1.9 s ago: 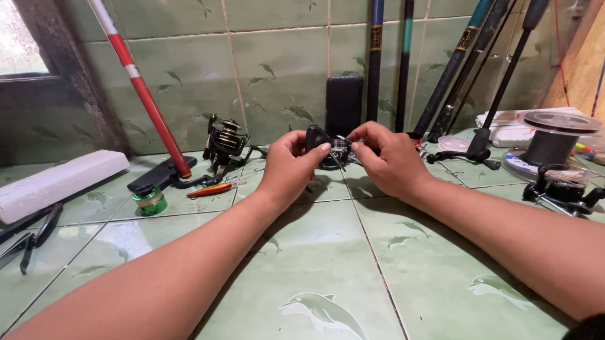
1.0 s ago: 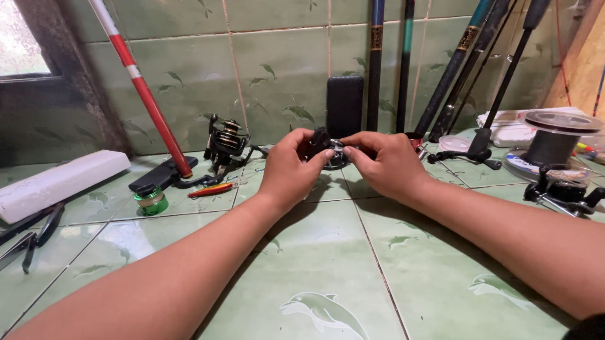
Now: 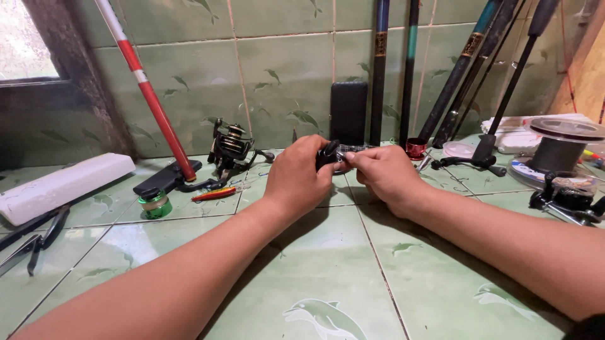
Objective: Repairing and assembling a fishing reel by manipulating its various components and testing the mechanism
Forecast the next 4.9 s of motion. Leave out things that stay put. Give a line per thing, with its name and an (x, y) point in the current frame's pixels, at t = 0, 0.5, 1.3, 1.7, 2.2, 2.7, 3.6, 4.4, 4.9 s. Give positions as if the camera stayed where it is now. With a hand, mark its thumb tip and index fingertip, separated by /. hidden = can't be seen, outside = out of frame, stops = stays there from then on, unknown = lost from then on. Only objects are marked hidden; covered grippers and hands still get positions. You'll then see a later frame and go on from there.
right hand: (349, 155)/(345, 169) (351, 161)/(340, 162) (351, 161)/(344, 154) (353, 156)/(347, 164) (355, 152)/(348, 168) (355, 160)/(348, 149) (346, 165)/(347, 150) (353, 148)/(347, 147) (345, 158)/(339, 145)

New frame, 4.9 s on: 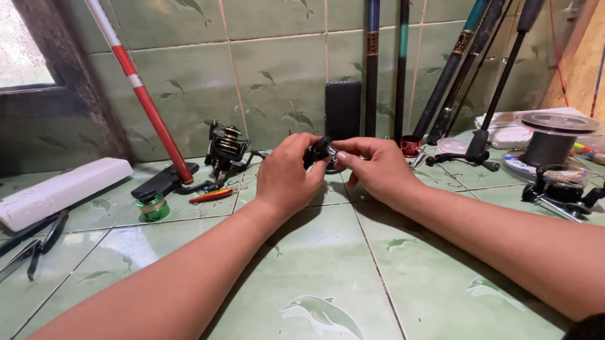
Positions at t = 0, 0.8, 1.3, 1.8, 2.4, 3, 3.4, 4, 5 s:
black fishing reel body: (319, 151) (315, 148) (297, 174) (301, 189) hidden hidden hidden hidden (296, 174)
left hand: (321, 161)/(320, 143) (319, 160)/(315, 142) (297, 160)/(293, 157) (299, 167)/(283, 162) (324, 155)/(323, 159) (324, 157)/(325, 157) (326, 159)/(325, 157) (318, 163)/(315, 163) (296, 178)/(289, 170)
right hand: (338, 157)/(332, 143) (345, 153)/(339, 144) (346, 153)/(341, 147) (344, 155)/(340, 152) (337, 165)/(334, 157) (337, 160)/(334, 157) (339, 157)/(337, 156) (333, 165)/(337, 164) (353, 176)/(360, 177)

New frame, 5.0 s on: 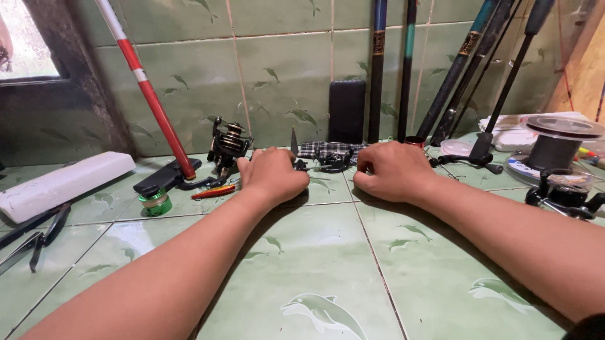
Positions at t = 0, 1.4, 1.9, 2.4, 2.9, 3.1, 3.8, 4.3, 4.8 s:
black fishing reel body: (301, 170) (331, 152) (325, 141) (333, 141) (334, 152) (324, 148) stops
small screwdriver: hidden (384, 137) (362, 135) (359, 138) (356, 140) hidden hidden hidden (364, 161)
left hand: (301, 173)/(294, 166) (326, 141)/(325, 133) (325, 146)/(320, 133) (336, 145)/(326, 135) (342, 150)/(329, 156) (332, 146)/(323, 150) (333, 154)/(326, 148) (335, 164)/(330, 140) (332, 158)/(330, 133)
right hand: (357, 174)/(364, 174) (369, 140)/(365, 149) (364, 142)/(349, 151) (346, 153)/(345, 160) (354, 148)/(353, 156) (357, 149)/(351, 162) (352, 160)/(344, 163) (352, 155)/(355, 170) (353, 146)/(351, 156)

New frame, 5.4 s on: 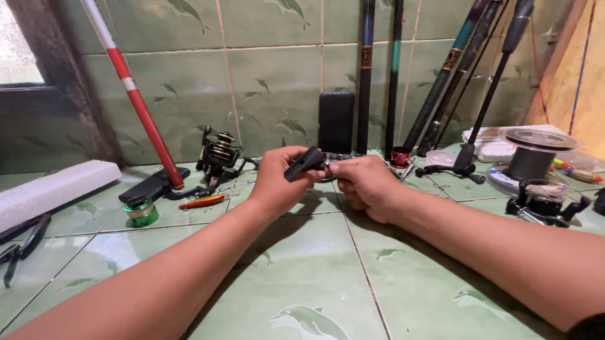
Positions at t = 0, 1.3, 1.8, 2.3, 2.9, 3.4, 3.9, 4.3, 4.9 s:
left hand: (317, 176)/(320, 157) (323, 172)/(321, 152) (325, 177)/(324, 159) (326, 180)/(325, 160) (327, 164)/(326, 146) (328, 168)/(326, 157) (326, 167)/(325, 158) (328, 166)/(327, 152) (327, 173)/(325, 160)
right hand: (332, 168)/(334, 175) (336, 162)/(334, 185) (336, 171)/(329, 166) (337, 169)/(334, 185) (339, 160)/(337, 173) (335, 169)/(330, 163) (336, 170)/(332, 166) (337, 165)/(333, 176) (336, 172)/(332, 168)

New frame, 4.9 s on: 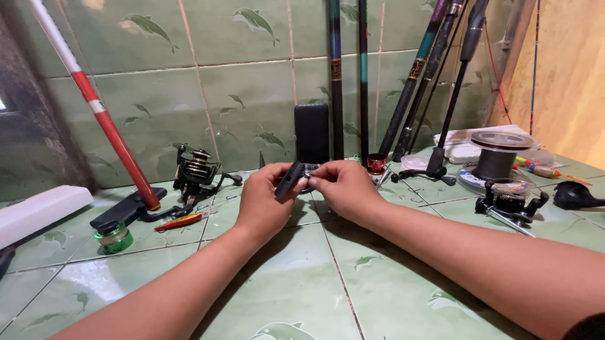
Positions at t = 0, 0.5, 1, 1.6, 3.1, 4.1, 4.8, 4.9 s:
black fishing reel body: (291, 179) (290, 181) (286, 177) (284, 176) (283, 176) (299, 185) (291, 204) (291, 206)
left hand: (303, 184)/(301, 171) (303, 184)/(300, 171) (299, 180)/(297, 168) (298, 178)/(296, 164) (295, 175)/(292, 159) (310, 200)/(300, 202) (287, 182)/(259, 206) (287, 178)/(270, 185)
right hand: (313, 182)/(309, 179) (313, 183)/(312, 177) (314, 181)/(314, 173) (310, 184)/(310, 173) (312, 180)/(306, 169) (326, 166)/(319, 157) (314, 171)/(312, 167) (313, 174)/(309, 169)

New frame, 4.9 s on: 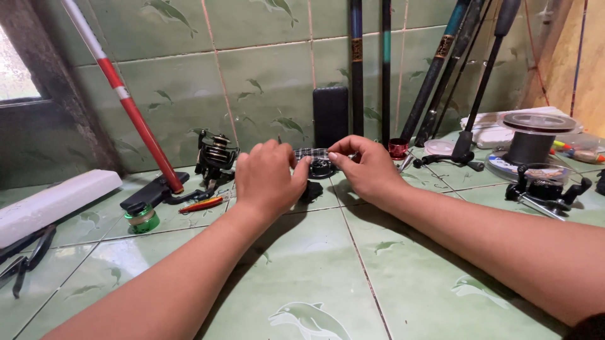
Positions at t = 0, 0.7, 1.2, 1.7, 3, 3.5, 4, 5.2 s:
black fishing reel body: (311, 189) (311, 189) (311, 189) (311, 189) (300, 190) (313, 191) (315, 191) (270, 156)
left hand: (306, 162)/(288, 169) (315, 161)/(313, 165) (315, 164)/(312, 165) (285, 155)/(284, 159) (309, 193)/(297, 182) (318, 206)/(318, 168) (316, 207)/(299, 190) (278, 166)/(259, 166)
right hand: (332, 158)/(328, 154) (327, 164)/(323, 159) (329, 166)/(323, 158) (327, 165)/(324, 163) (346, 190)/(356, 186) (333, 193)/(334, 195) (333, 198)/(333, 195) (318, 163)/(320, 160)

